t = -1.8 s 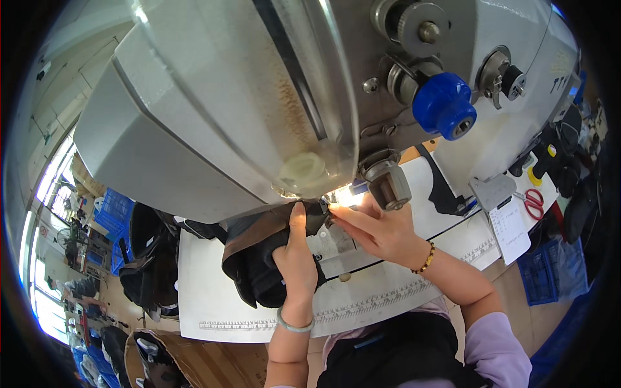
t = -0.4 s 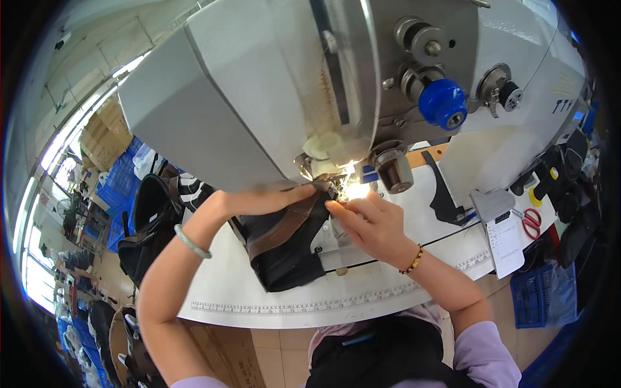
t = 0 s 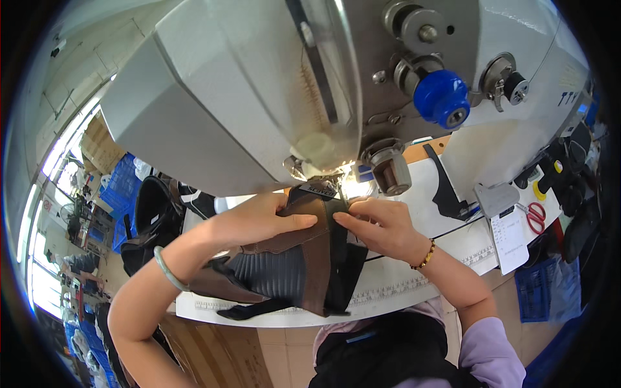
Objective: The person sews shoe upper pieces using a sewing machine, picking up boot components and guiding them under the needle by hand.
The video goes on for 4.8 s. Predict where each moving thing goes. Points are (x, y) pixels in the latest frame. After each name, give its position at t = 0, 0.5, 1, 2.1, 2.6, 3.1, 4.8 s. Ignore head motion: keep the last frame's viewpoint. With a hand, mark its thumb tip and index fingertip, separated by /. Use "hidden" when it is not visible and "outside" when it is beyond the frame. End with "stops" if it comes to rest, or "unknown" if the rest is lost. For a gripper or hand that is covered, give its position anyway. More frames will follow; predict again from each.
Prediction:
left hand: (315, 223)/(296, 228) (324, 213)/(327, 210) (329, 212)/(328, 209) (313, 199)/(317, 204) (303, 193)/(307, 195) (307, 191)/(309, 180) (302, 193)/(305, 184)
right hand: (355, 227)/(339, 216) (359, 223)/(344, 213) (362, 222)/(350, 214) (358, 221)/(346, 207) stops

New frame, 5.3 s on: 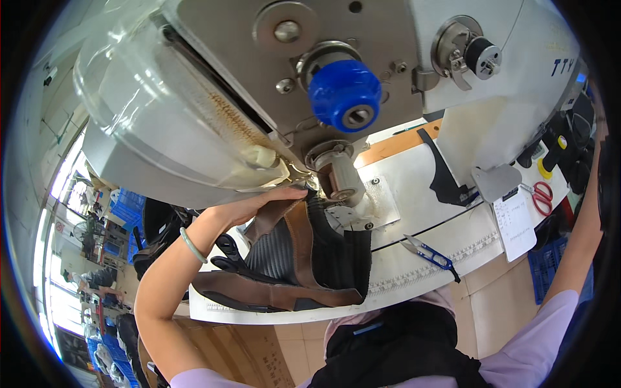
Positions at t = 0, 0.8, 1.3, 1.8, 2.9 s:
blue thread snips: (429, 254) (419, 244) (372, 201) hidden hidden

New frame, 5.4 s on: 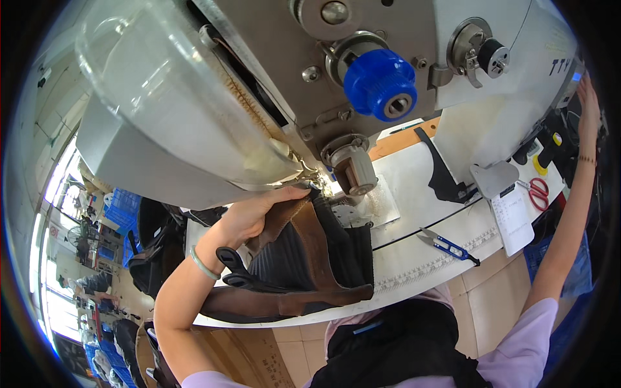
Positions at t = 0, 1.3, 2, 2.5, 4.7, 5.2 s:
brown and black leather boot upper: (294, 264) (380, 264) (378, 265) (376, 263) (367, 258) (356, 259)
left hand: (299, 190)/(304, 184) (318, 212)/(310, 199) (330, 209)/(321, 199) (329, 207)/(319, 199) (329, 210)/(328, 199) (325, 211)/(326, 203)

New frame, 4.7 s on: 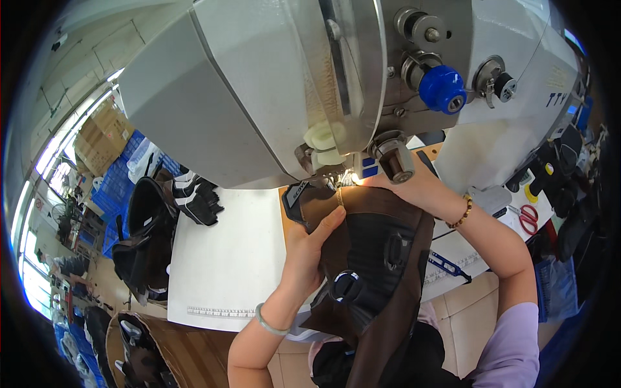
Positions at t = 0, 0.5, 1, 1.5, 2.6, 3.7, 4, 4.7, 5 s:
brown and black leather boot upper: (374, 262) (361, 263) (365, 266) (377, 265) (372, 263) (370, 264) (369, 264) (372, 258) (373, 259)
left hand: (342, 212)/(340, 203) (335, 214)/(334, 208) (314, 234)/(300, 244) (354, 232)/(360, 195) (331, 235)/(338, 239) (351, 239)/(351, 201) (341, 226)/(351, 198) (321, 238)/(315, 224) (332, 234)/(338, 230)
right hand: (365, 177)/(385, 187) (365, 187)/(377, 194) (369, 197)/(384, 204) (366, 195)/(386, 207) (362, 188)/(374, 187) (363, 181)/(371, 192) (364, 182)/(370, 192) (368, 181)/(377, 186) (363, 183)/(373, 185)

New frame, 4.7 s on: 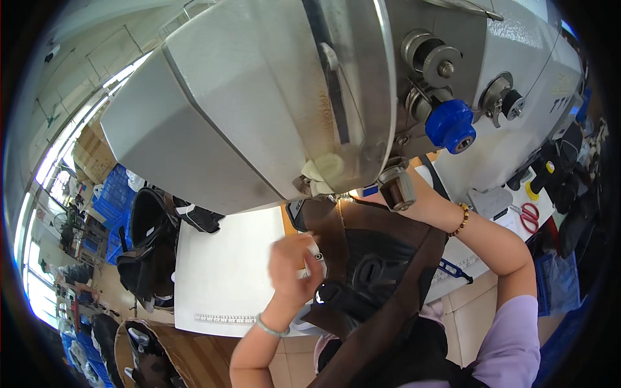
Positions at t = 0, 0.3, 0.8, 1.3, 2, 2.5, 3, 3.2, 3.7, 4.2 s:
brown and black leather boot upper: (374, 267) (375, 267) (375, 265) (380, 267) (374, 266) (332, 273) (319, 269) (308, 263) (305, 260) (309, 263)
left hand: (323, 249)/(316, 236) (334, 243)/(339, 238) (339, 245)/(345, 237) (346, 247)/(348, 240) (334, 238)/(339, 234) (316, 227)/(317, 213) (309, 220)/(317, 216) (308, 217)/(312, 214) (309, 211)/(308, 220) (202, 197)/(205, 194)
right hand: (368, 191)/(377, 194) (363, 193)/(373, 194) (362, 180)/(374, 190) (372, 176)/(371, 183) (369, 179)/(370, 186) (361, 200)/(373, 218) (358, 214)/(365, 229) (350, 225)/(348, 233) (348, 225)/(341, 226) (353, 222)/(347, 230)

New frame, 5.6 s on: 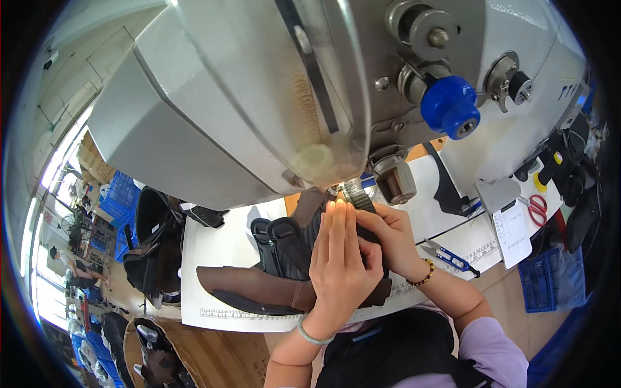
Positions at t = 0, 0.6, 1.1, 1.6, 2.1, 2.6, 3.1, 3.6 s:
brown and black leather boot upper: (299, 262) (308, 262) (320, 265) (320, 264) (307, 264) stops
left hand: (357, 242)/(345, 209) (348, 240)/(349, 218) (349, 239)/(353, 219) (343, 241)/(348, 219) (364, 248)/(340, 209) (352, 252)/(345, 216) stops
right hand: (358, 215)/(348, 217) (368, 238)/(361, 237) (378, 273)/(367, 263) (372, 299)/(374, 287) (352, 225)/(343, 216) (354, 235)/(345, 219) stops

